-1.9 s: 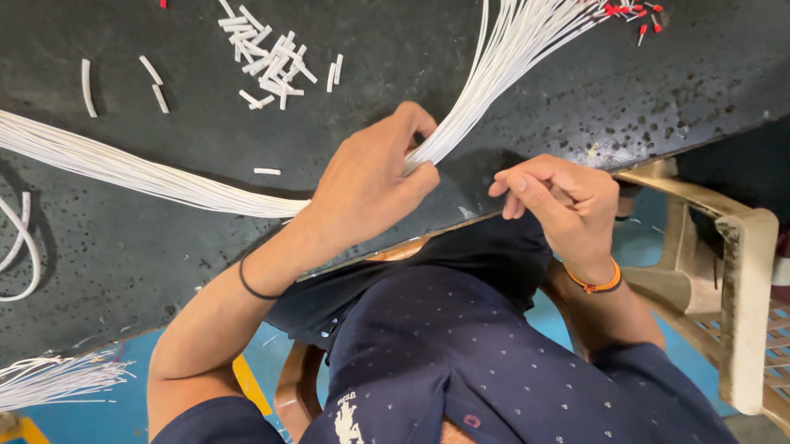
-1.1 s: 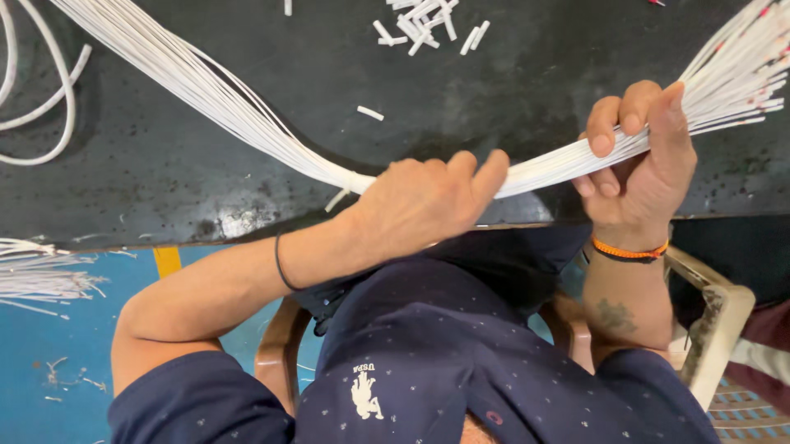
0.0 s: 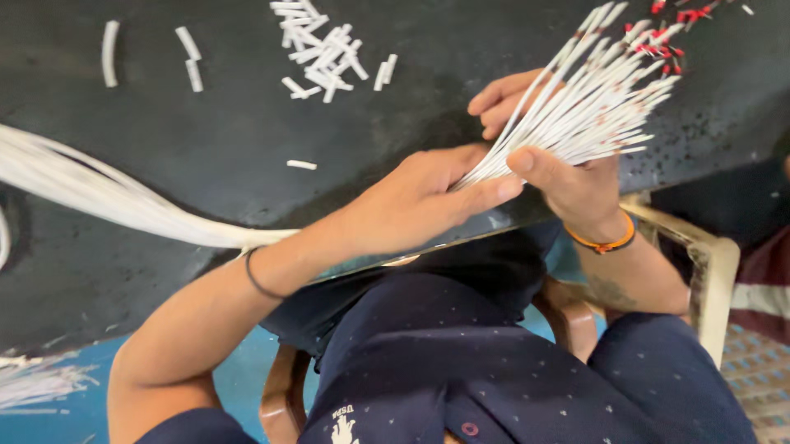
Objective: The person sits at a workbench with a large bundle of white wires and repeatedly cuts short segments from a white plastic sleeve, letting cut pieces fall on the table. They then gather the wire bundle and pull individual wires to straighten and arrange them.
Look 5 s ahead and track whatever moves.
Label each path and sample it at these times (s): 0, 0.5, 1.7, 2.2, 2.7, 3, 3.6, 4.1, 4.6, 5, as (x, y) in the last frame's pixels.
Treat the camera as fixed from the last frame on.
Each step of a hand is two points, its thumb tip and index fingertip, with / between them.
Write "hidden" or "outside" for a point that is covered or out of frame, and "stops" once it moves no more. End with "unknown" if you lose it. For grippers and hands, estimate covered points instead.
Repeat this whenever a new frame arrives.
bundle of white wires: (488, 170) (479, 182) (365, 109) (345, 108) (307, 110) (311, 112) (309, 110) (312, 108) (304, 71) (323, 95)
short white sleeve piece: hidden hidden hidden hidden hidden hidden (499, 51) (486, 40) (441, 8) (494, 13)
left hand: (514, 184)/(510, 189) (522, 204)/(521, 203) (408, 94)/(428, 98) (387, 88)/(406, 87) (364, 76)/(380, 89) (368, 78)/(386, 90) (369, 82)/(386, 98) (363, 91)/(378, 96) (354, 64)/(369, 73) (377, 94)/(390, 101)
right hand: (522, 150)/(507, 130) (501, 151)/(481, 142) (444, 66)/(448, 59) (461, 48)/(464, 35) (422, 72)/(405, 56) (420, 75)/(420, 65) (519, 63)/(512, 50) (515, 49)/(498, 33) (460, 29)/outside (518, 14)/(498, 20)

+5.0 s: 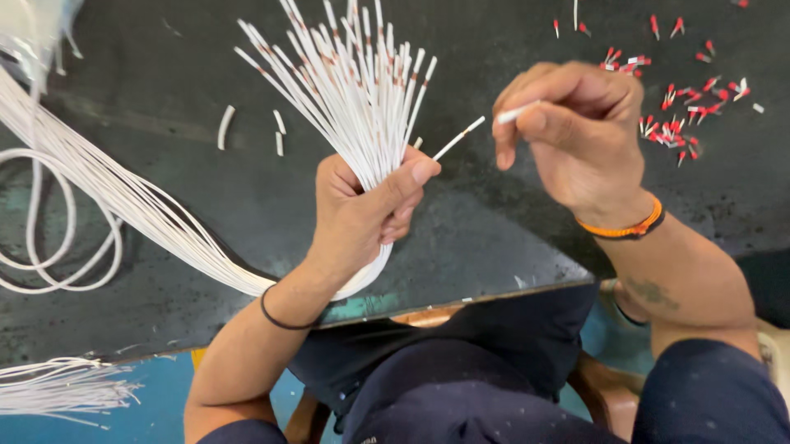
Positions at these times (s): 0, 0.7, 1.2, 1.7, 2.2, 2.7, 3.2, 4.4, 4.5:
bundle of white wires: (377, 166) (341, 175) (308, 152) (320, 154) (384, 165) (386, 169) (387, 177) (392, 186) (393, 186)
short white sleeve piece: (516, 112) (479, 129) (457, 113) (465, 92) (529, 103) (537, 108) (541, 113) (539, 121) (538, 124)
left hand: (419, 168)/(430, 173) (387, 185)/(389, 186) (337, 163)/(350, 172) (354, 160)/(361, 175) (432, 166)/(438, 166) (433, 170)/(437, 170) (434, 174)/(440, 185) (439, 187)/(442, 193) (440, 188)/(443, 193)
right hand: (535, 114)/(520, 118) (509, 123)/(491, 121) (475, 115)/(462, 123) (471, 110)/(451, 99) (543, 101)/(530, 105) (554, 106)/(541, 109) (569, 117)/(556, 131) (572, 112)/(558, 140) (573, 112)/(557, 139)

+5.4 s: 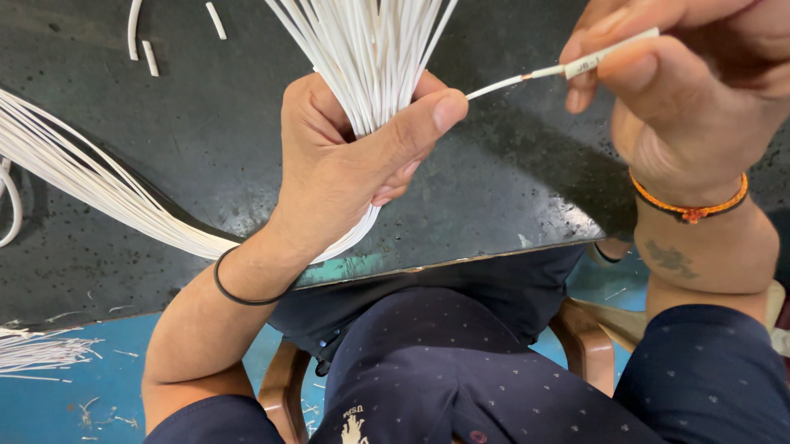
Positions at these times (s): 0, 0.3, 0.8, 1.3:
short white sleeve piece: (610, 53) (582, 31) (583, 48) (591, 32)
right hand: (651, 33)/(607, 70) (633, 12)/(602, 60) (636, 18)/(589, 68) (642, 14)/(602, 49)

